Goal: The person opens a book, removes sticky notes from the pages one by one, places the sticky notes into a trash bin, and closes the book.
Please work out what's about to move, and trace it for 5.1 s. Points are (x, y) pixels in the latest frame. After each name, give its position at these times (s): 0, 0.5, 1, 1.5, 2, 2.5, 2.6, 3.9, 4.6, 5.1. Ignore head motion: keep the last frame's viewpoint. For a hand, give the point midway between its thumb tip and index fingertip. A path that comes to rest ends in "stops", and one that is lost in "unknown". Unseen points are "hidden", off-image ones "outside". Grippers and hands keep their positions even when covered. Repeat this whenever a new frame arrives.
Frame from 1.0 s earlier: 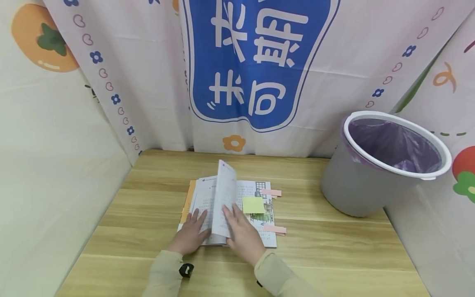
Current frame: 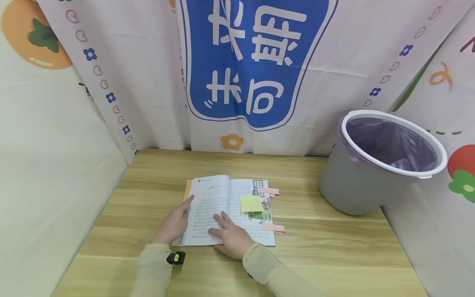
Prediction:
yellow square sticky note: (252, 204) (252, 204) (252, 204) (252, 204) (249, 203) (250, 203) (250, 203) (250, 199) (252, 196) (264, 189)
left hand: (185, 202) (194, 203) (201, 204) (216, 214) (219, 216) stops
right hand: (205, 239) (205, 239) (211, 231) (241, 206) (247, 207) (246, 209) (246, 209) (247, 205) (252, 198) (263, 188)

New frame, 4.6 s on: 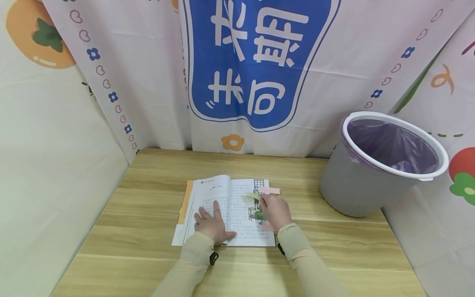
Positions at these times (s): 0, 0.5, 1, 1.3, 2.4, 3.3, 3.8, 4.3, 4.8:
yellow square sticky note: (253, 196) (264, 189) (292, 166) (326, 151) (407, 131) hidden hidden hidden hidden
right hand: (253, 198) (263, 189) (294, 170) (329, 155) (414, 136) (389, 145) (383, 134) (339, 159) (295, 193)

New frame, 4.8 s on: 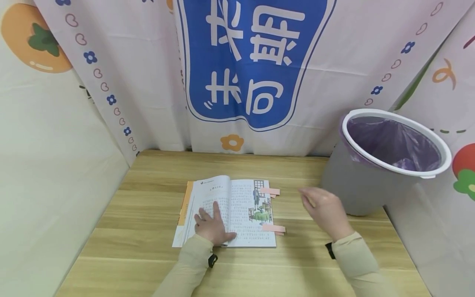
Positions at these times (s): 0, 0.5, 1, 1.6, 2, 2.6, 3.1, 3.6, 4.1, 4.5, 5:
pink sticky note strip: (274, 229) (274, 229) (270, 228) (270, 228) (270, 227) (269, 224) (273, 219) (297, 204) (329, 173) (378, 138) (400, 123)
right hand: (294, 193) (270, 223) (267, 228) (265, 229) (266, 229) (266, 224) (269, 220) (288, 204) (330, 177) (380, 143) (405, 126)

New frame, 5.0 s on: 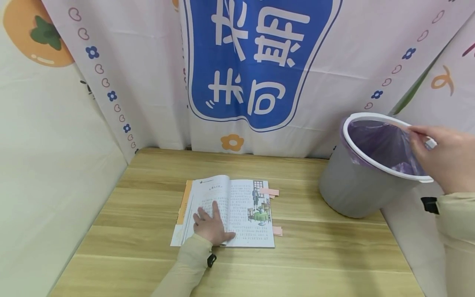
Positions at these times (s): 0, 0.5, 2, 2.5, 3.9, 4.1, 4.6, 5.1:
pink sticky note strip: (402, 127) (393, 132) hidden hidden hidden hidden hidden hidden
right hand: (406, 130) (397, 138) (353, 143) (306, 173) (264, 193) stops

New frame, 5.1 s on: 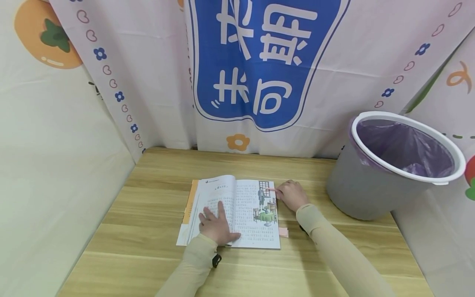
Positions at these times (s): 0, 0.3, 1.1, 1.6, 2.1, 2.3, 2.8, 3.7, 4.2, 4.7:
pink sticky note strip: (272, 190) (273, 189) (288, 180) (299, 168) (322, 147) (336, 140) (368, 136) (390, 138) hidden hidden
right hand: (269, 191) (272, 193) (282, 183) (292, 170) (319, 148) (337, 142) (369, 138) (392, 143) (390, 144) (380, 143)

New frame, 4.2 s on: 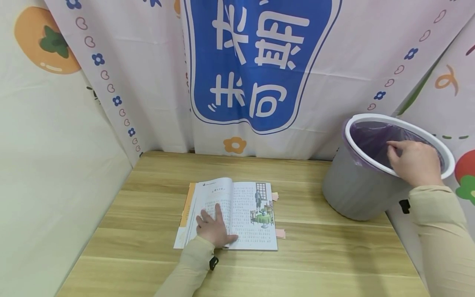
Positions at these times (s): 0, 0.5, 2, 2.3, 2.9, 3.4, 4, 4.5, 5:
right hand: (382, 145) (372, 144) (273, 233) (269, 235) (270, 231) (268, 221) (244, 216) (221, 224) (206, 233)

